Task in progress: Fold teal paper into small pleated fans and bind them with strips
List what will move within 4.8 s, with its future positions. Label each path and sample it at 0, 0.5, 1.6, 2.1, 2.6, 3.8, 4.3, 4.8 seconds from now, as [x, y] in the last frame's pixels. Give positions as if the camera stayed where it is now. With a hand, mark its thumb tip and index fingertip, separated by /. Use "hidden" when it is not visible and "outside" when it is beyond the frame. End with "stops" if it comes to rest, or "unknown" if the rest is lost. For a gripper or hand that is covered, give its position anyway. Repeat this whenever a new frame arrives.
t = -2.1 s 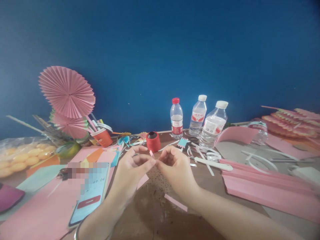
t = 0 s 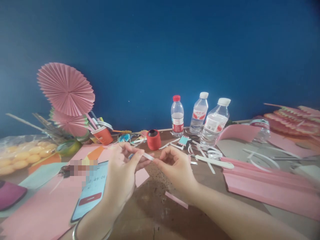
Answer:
narrow pink paper strip: [147, 156] [146, 152] [140, 151] [141, 153] [139, 152] [146, 150] [147, 164] [151, 161]
white tape backing strip: [149, 157] [146, 151] [147, 157] [148, 156] [146, 154] [147, 151] [148, 165] hidden
left hand: [143, 150]/[133, 151] [151, 152]/[142, 144] [136, 146]/[124, 144] [143, 150]/[130, 144] [131, 146]/[121, 141] [134, 148]/[128, 141] [143, 151]/[135, 147] [152, 158]/[146, 155]
right hand: [155, 158]/[162, 161] [156, 157]/[163, 160] [163, 147]/[165, 150] [155, 161]/[157, 165] [161, 154]/[162, 160] [160, 150]/[163, 155] [161, 159]/[158, 149] [158, 162]/[154, 164]

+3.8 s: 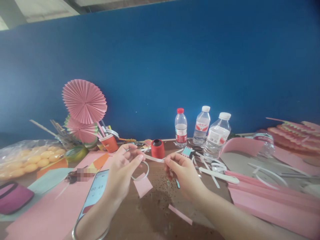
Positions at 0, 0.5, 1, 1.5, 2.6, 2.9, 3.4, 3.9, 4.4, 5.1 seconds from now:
narrow pink paper strip: [153, 159] [154, 172] [157, 169] [159, 173] [158, 174] [160, 167] [159, 172] stops
white tape backing strip: [154, 159] [155, 173] hidden hidden hidden [161, 166] hidden hidden hidden hidden
left hand: [143, 156]/[137, 149] [150, 159]/[143, 155] [159, 166]/[153, 163] [160, 170]/[154, 161] [159, 175]/[153, 165] [155, 166]/[146, 162] [157, 171]/[148, 167] stops
right hand: [165, 159]/[168, 164] [168, 168]/[164, 158] [165, 171]/[160, 173] [164, 173]/[161, 177] [163, 173]/[160, 171] [165, 176]/[160, 174] [164, 173]/[161, 177] [165, 174]/[162, 177] [166, 174]/[163, 178] [164, 171]/[161, 176]

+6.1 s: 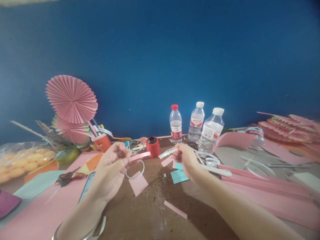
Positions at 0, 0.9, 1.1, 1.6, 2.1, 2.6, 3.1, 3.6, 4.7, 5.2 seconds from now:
narrow pink paper strip: [140, 156] [146, 158] [148, 157] [151, 158] [151, 161] [153, 161] [150, 163] [149, 163] [151, 162] [152, 166]
white tape backing strip: [167, 153] [161, 174] [159, 181] stops
left hand: [130, 157]/[124, 152] [137, 163]/[131, 157] [138, 161]/[133, 156] [140, 163]/[138, 159] [144, 161]/[149, 162] [151, 164]/[150, 172] [150, 165]/[152, 169] [150, 165]/[154, 166] [152, 165]/[154, 168] [153, 165]/[150, 172]
right hand: [178, 148]/[178, 153] [165, 150]/[157, 156] [165, 150]/[159, 153] [167, 150]/[164, 151] [160, 156]/[156, 161] [157, 161]/[152, 163] [157, 170]/[148, 164] [156, 175]/[148, 164] [159, 165]/[151, 166] [153, 168]/[150, 165]

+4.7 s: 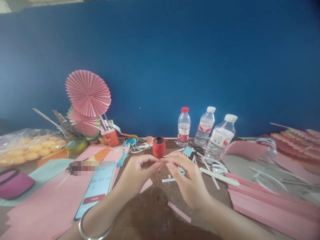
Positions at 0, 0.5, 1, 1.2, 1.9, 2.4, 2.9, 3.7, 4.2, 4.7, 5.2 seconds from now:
narrow pink paper strip: [161, 161] [161, 165] [170, 166] [189, 130] [181, 168] [165, 191] [171, 182] [170, 171] [174, 169] [186, 171] [168, 196]
white tape backing strip: [169, 180] [169, 180] [169, 180] [175, 179] [153, 168] stops
creased teal paper square: [182, 172] [182, 172] [182, 172] [182, 172] [181, 177] [172, 202] [168, 195] [171, 199] [174, 199] [178, 205] [183, 213]
narrow pink paper strip: [179, 212] [179, 212] [179, 212] [179, 212] [184, 217] hidden hidden hidden hidden hidden hidden
left hand: [161, 163]/[163, 167] [163, 164]/[160, 170] [169, 161]/[169, 168] [172, 177]/[175, 173] [176, 222]/[183, 210] [159, 214]/[168, 197] outside/[174, 207] outside/[176, 211] outside/[174, 211] outside/[181, 215] outside/[180, 219]
right hand: [169, 164]/[161, 164] [163, 166]/[160, 163] [177, 157]/[178, 159] [197, 140]/[195, 130] [192, 177]/[180, 165] [184, 200]/[167, 192] [184, 201]/[171, 180] [178, 195]/[173, 170] [183, 194]/[176, 170] [186, 175]/[184, 175] [172, 194]/[168, 199]

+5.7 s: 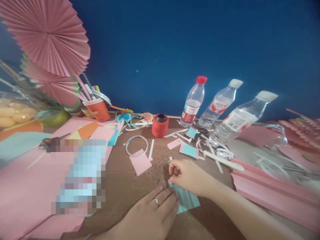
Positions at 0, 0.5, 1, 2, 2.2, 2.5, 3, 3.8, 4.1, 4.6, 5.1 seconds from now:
narrow pink paper strip: [170, 181] [170, 181] [171, 181] [165, 179] [165, 179] [166, 179] [163, 178] [164, 178] [164, 178] stops
creased teal paper square: [185, 198] [185, 198] [185, 198] [166, 193] [167, 193] [167, 194] [167, 193] [165, 194] [166, 196] stops
left hand: [171, 229]/[180, 203] outside/[181, 203] outside/[181, 203] [161, 173]/[165, 178] [161, 177]/[165, 177] [164, 178]/[164, 179] [165, 182]/[166, 179] [161, 182]/[166, 177] [164, 184]/[169, 177] stops
right hand: [174, 178]/[172, 177] [174, 178]/[173, 177] [173, 178]/[172, 177] [173, 178]/[173, 184] [172, 178]/[171, 182] [172, 179]/[171, 182] [170, 180]/[171, 180] [168, 179]/[169, 179] [168, 179]/[167, 176] stops

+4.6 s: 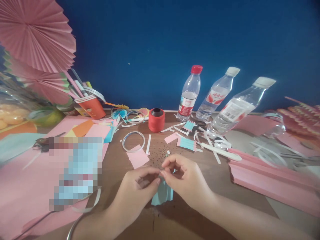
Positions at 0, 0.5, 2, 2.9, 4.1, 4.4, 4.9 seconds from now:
narrow pink paper strip: [162, 173] [161, 174] [158, 170] [156, 165] [158, 167] stops
creased teal paper square: [162, 191] [162, 191] [159, 183] [155, 178] [159, 180] stops
left hand: [161, 179]/[167, 171] [161, 180]/[167, 171] [158, 170]/[159, 174] [149, 164]/[149, 170] [154, 167]/[152, 176] stops
right hand: [164, 173]/[163, 170] [164, 173]/[163, 170] [163, 175]/[165, 171] [164, 163]/[162, 167] [166, 164]/[167, 170] stops

